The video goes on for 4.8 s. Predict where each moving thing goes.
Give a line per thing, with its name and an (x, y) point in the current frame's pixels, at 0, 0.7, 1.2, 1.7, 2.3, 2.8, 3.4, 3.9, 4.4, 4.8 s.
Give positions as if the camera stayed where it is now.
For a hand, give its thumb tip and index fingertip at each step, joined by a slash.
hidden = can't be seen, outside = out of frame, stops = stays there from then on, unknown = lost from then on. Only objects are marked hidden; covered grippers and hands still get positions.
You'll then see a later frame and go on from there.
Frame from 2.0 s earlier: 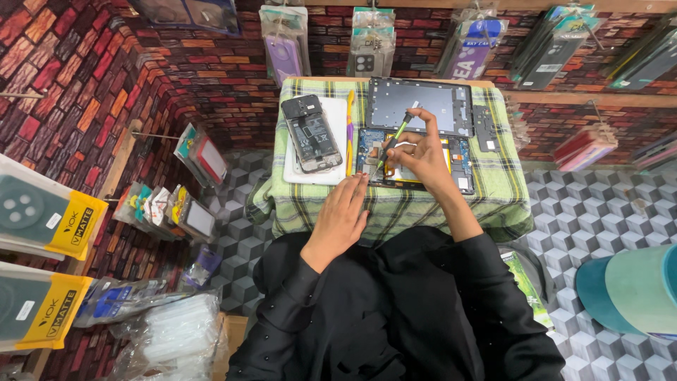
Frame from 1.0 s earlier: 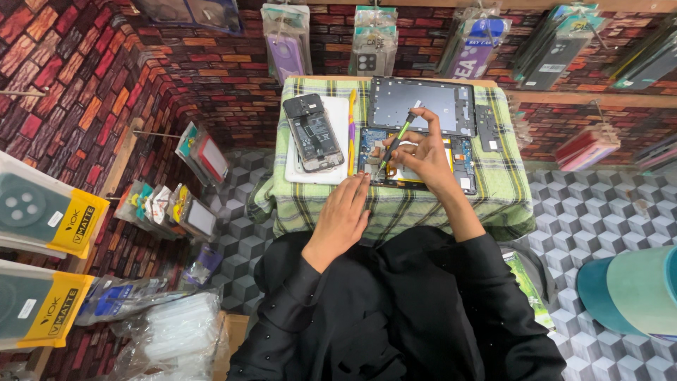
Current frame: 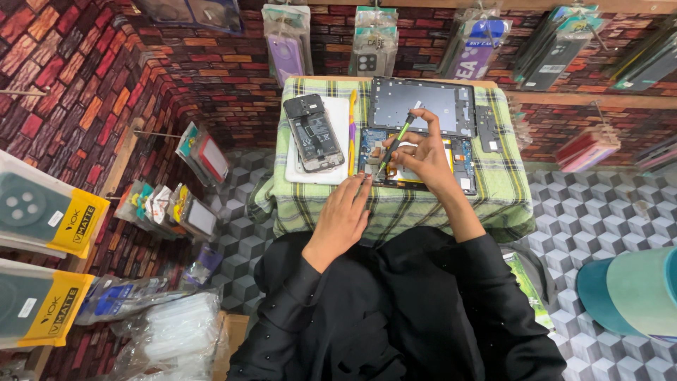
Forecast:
green and black precision screwdriver: (399, 137) (398, 137) (398, 137) (391, 144) (377, 152) (376, 152) (388, 160) (380, 151) (378, 150) (377, 159)
right hand: (394, 154)/(412, 114) (397, 154)/(413, 113) (397, 155)/(413, 113) (388, 161)/(403, 117) (372, 168)/(382, 136) (371, 164)/(387, 137) (369, 163)/(403, 139) (371, 164)/(388, 135) (372, 168)/(387, 136) (374, 171)/(388, 146)

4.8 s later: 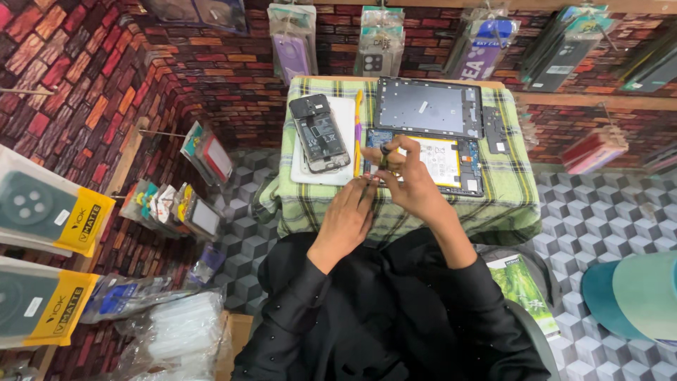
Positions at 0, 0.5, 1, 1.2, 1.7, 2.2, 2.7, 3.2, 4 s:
green and black precision screwdriver: (383, 160) (385, 160) (397, 147) (472, 104) (487, 107) (486, 108) (485, 107) (457, 95) (407, 111)
right hand: (380, 172)/(394, 147) (374, 169)/(395, 143) (390, 161)/(417, 124) (460, 107)/(507, 84) (480, 109)/(519, 95) (478, 108)/(515, 94) (478, 109)/(514, 95) (446, 96)/(482, 77) (402, 109)/(432, 95)

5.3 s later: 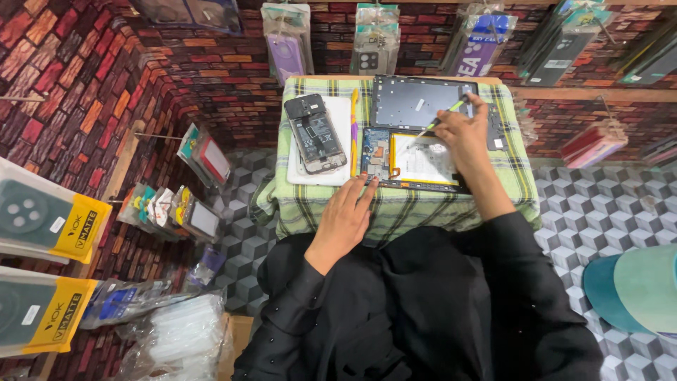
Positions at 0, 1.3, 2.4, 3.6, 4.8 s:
green and black precision screwdriver: (437, 122) (538, 130) (544, 132) (536, 128) (514, 124)
small black plastic cover plate: (495, 131) (495, 131) (483, 121) (462, 157) (464, 161)
left hand: (368, 213)/(375, 178) (475, 177)/(484, 151) (487, 134)/(490, 128) (471, 191)/(467, 180) (474, 181)/(460, 142)
right hand: (447, 118)/(468, 97) (543, 131)/(562, 128) (549, 127)/(573, 133) (536, 124)/(569, 122) (504, 124)/(550, 106)

